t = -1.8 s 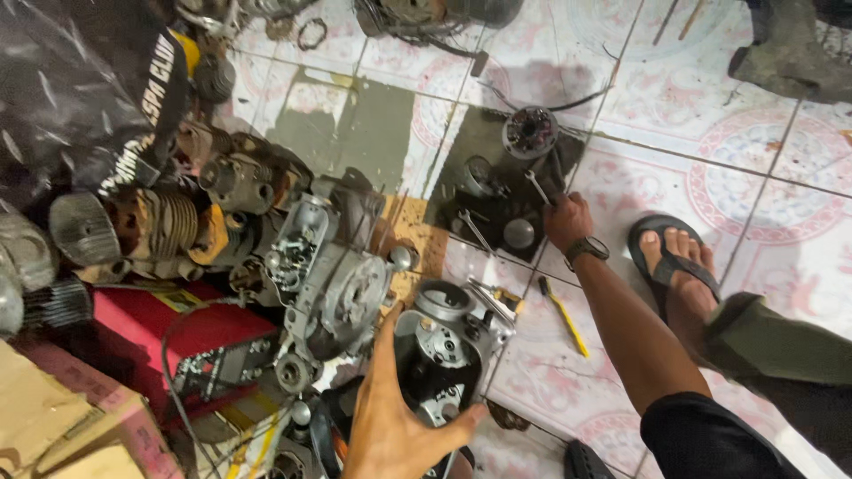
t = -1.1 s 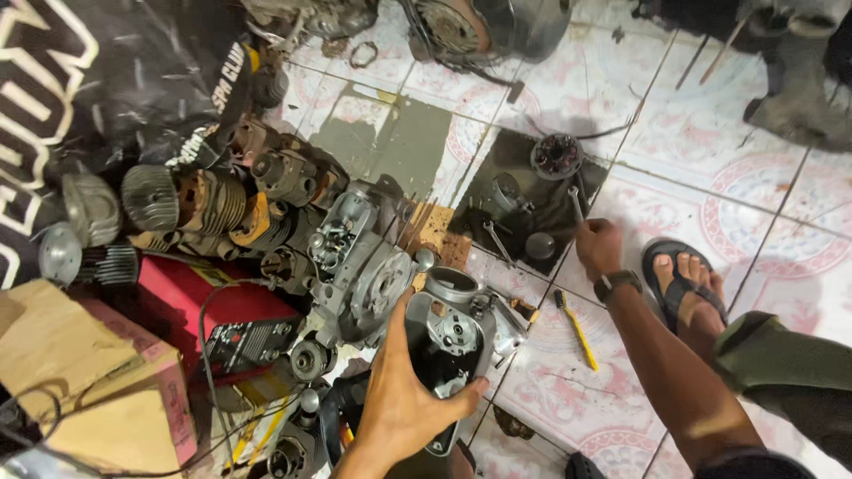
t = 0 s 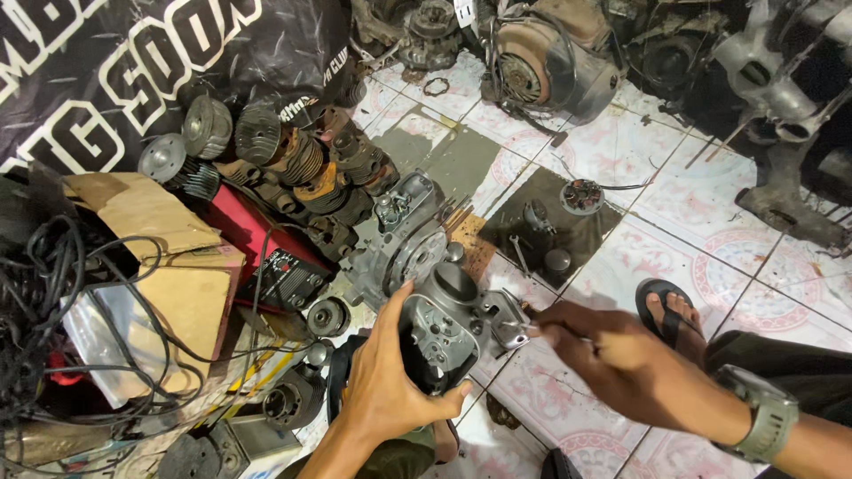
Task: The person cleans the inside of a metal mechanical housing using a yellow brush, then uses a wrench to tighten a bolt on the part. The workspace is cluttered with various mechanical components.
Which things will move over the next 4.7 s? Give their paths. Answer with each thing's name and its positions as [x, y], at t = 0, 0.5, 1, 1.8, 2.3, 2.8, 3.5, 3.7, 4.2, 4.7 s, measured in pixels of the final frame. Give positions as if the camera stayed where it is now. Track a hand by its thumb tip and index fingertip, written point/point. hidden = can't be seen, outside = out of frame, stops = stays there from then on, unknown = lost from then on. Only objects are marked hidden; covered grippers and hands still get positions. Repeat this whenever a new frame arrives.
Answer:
grey metal housing: [441, 335] [433, 335] [441, 339] [451, 349] [446, 347] [446, 353] [447, 354] [444, 338] [458, 323] [468, 317]
small silver wrench: [530, 327] [542, 320] [537, 316] [543, 323] [529, 318] [515, 320] [499, 274] hidden [589, 238] [631, 253]
left hand: [464, 395]/[404, 290] [463, 390]/[388, 299] [473, 387]/[399, 305] [487, 398]/[404, 312] [482, 403]/[406, 311] [476, 403]/[409, 304] [459, 390]/[412, 292] [463, 383]/[414, 276] [472, 386]/[430, 276] [482, 376]/[444, 273]
right hand: [554, 336]/[536, 342] [540, 347]/[530, 339] [528, 349]/[523, 348] [513, 348]/[497, 333] [508, 349]/[494, 330] [503, 347]/[485, 315] [543, 300]/[512, 285] [552, 290]/[522, 270] [545, 309]/[546, 280] [548, 308]/[544, 289]

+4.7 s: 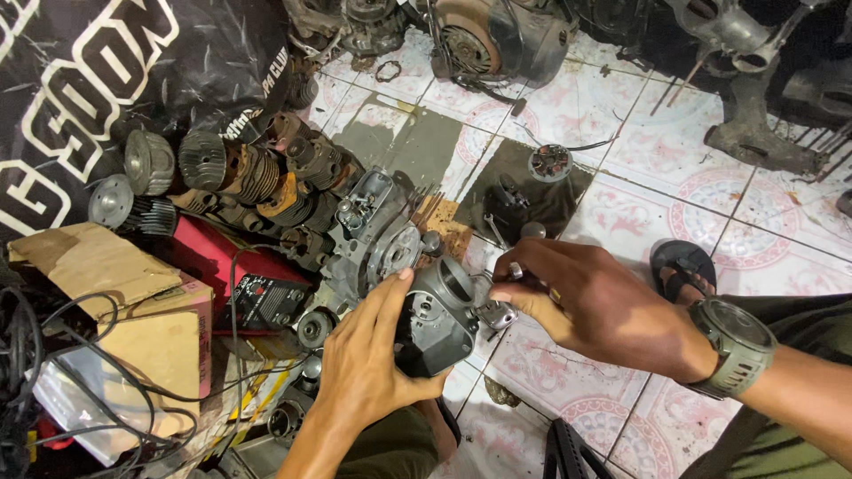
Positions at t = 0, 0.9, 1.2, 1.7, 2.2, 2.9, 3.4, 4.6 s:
grey metal housing: [437, 319] [465, 314] [460, 319] [447, 324] [445, 310] [419, 325] [417, 325] [410, 320]
small silver wrench: [501, 283] [504, 284] [497, 293] [486, 305] [498, 311] [486, 324] [481, 285] [481, 292]
left hand: [459, 376]/[407, 279] [485, 365]/[446, 268] [483, 370]/[439, 274] [471, 369]/[419, 281] [468, 368]/[403, 267] [452, 369]/[385, 277] [445, 361]/[376, 278] [444, 359]/[367, 276]
right hand: [508, 304]/[505, 284] [498, 303]/[523, 300] [490, 312]/[520, 309] [499, 332]/[488, 303] [494, 337]/[491, 311] [518, 353]/[490, 333] [512, 316]/[507, 293] [498, 312]/[499, 305]

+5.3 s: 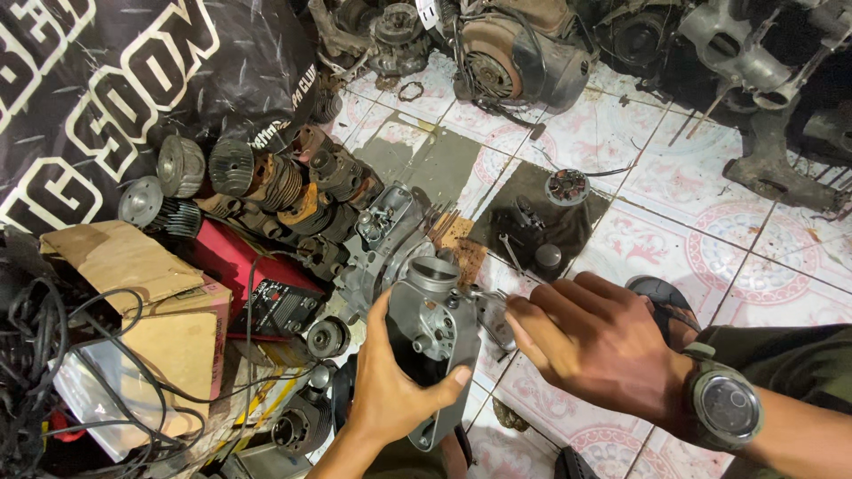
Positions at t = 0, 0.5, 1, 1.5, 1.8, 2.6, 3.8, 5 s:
grey metal housing: [431, 343] [453, 358] [432, 340] [429, 340] [426, 336] [431, 342] [427, 332] [433, 339]
small silver wrench: [498, 299] [504, 296] [495, 275] [495, 299] [490, 301] [496, 297] [500, 295] [499, 290]
left hand: [462, 378]/[393, 296] [466, 392]/[425, 298] [460, 380]/[393, 293] [462, 373]/[389, 288] [465, 374]/[386, 288] [464, 376]/[391, 290] [463, 370]/[384, 286] [465, 371]/[390, 291]
right hand: [509, 324]/[517, 317] [508, 307]/[518, 299] [518, 298]/[516, 285] [517, 324]/[510, 316] [513, 336]/[505, 319] [526, 320]/[517, 311] [514, 322]/[515, 312] [517, 309]/[527, 311]

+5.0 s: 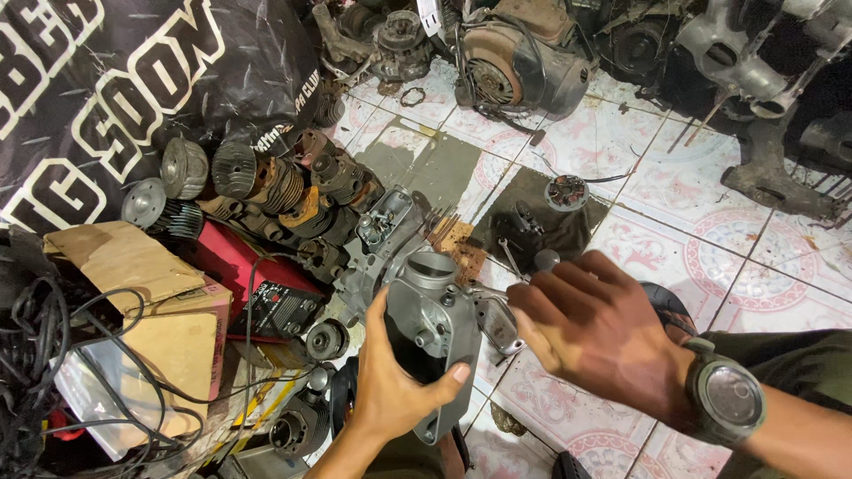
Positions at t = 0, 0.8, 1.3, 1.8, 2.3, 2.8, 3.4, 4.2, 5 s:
grey metal housing: [431, 341] [419, 338] [432, 331] [434, 332] [450, 358] [448, 354] [426, 333] [437, 333] [457, 358]
small silver wrench: [495, 293] [500, 279] [494, 302] [495, 303] [509, 303] [509, 269] [497, 292] [494, 300] [510, 300]
left hand: [462, 373]/[389, 294] [451, 371]/[378, 294] [470, 375]/[386, 293] [474, 377]/[389, 299] [475, 402]/[414, 302] [464, 394]/[410, 301] [464, 362]/[386, 291] [478, 372]/[398, 292] [472, 399]/[424, 300]
right hand: [513, 312]/[523, 314] [527, 302]/[522, 298] [510, 338]/[509, 319] [514, 321]/[516, 328] [518, 313]/[526, 300] [531, 286]/[531, 277] [518, 313]/[515, 314] [505, 332]/[509, 317] [557, 312]/[529, 305]

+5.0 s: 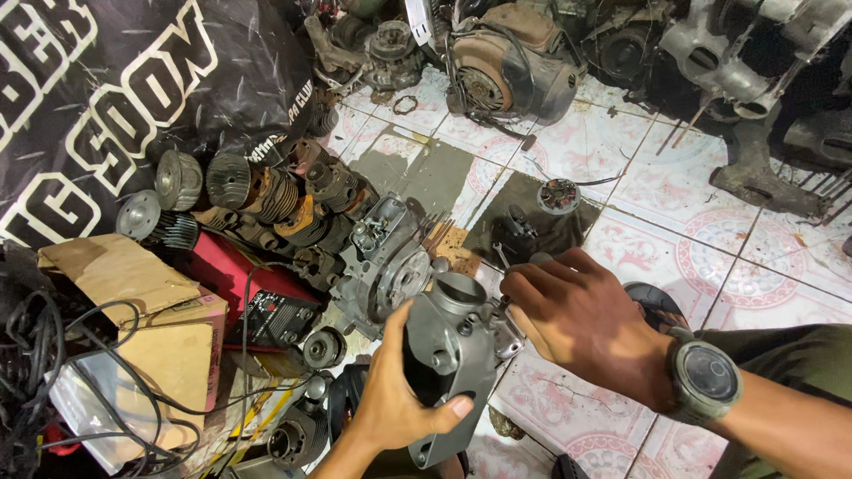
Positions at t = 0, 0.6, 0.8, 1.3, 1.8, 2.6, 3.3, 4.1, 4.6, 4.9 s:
grey metal housing: [450, 362] [415, 337] [423, 341] [428, 339] [437, 350] [419, 339] [423, 341] [441, 354] [417, 337] [423, 339]
small silver wrench: [502, 303] [483, 286] [483, 297] [483, 302] [495, 298] [480, 287] [482, 296] [503, 269] [488, 287] [487, 296]
left hand: [465, 402]/[417, 305] [450, 368]/[375, 294] [459, 373]/[380, 297] [468, 379]/[386, 299] [458, 386]/[397, 301] [449, 367]/[379, 294] [462, 375]/[383, 299] [463, 400]/[405, 302] [452, 369]/[377, 293] [462, 374]/[381, 295]
right hand: [548, 314]/[520, 308] [508, 310]/[499, 301] [509, 313]/[500, 316] [504, 329]/[496, 317] [528, 283]/[532, 301] [510, 314]/[503, 304] [504, 317]/[501, 314] [522, 298]/[515, 278] [508, 312]/[510, 304] [520, 308]/[515, 316]

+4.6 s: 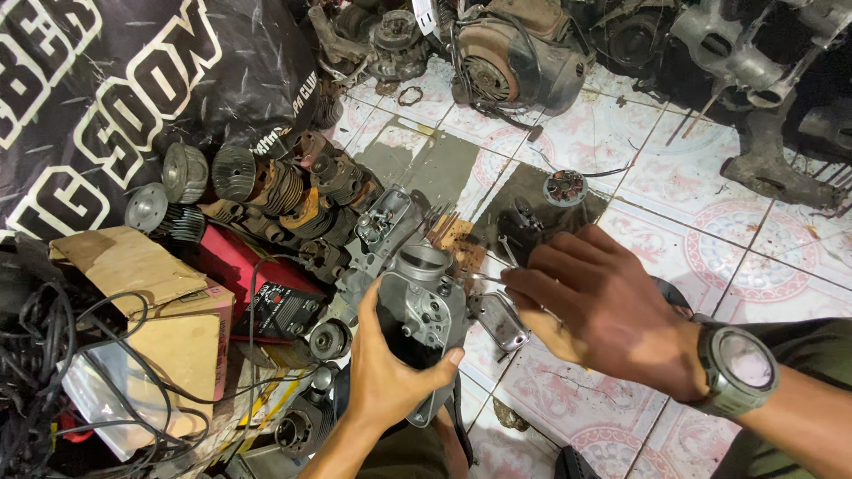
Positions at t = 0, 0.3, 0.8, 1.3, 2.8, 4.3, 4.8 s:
small silver wrench: [493, 278] [491, 287] [488, 299] [488, 285] [484, 290] [482, 271] [483, 284]
left hand: [456, 360]/[381, 284] [466, 366]/[385, 286] [475, 369]/[390, 292] [462, 369]/[387, 292] [466, 370]/[385, 291] [451, 361]/[374, 289] [461, 368]/[380, 290]
right hand: [512, 304]/[515, 296] [524, 300]/[520, 307] [502, 327]/[498, 316] [512, 310]/[516, 300] [504, 312]/[497, 310] [510, 299]/[506, 284] [506, 313]/[501, 303]

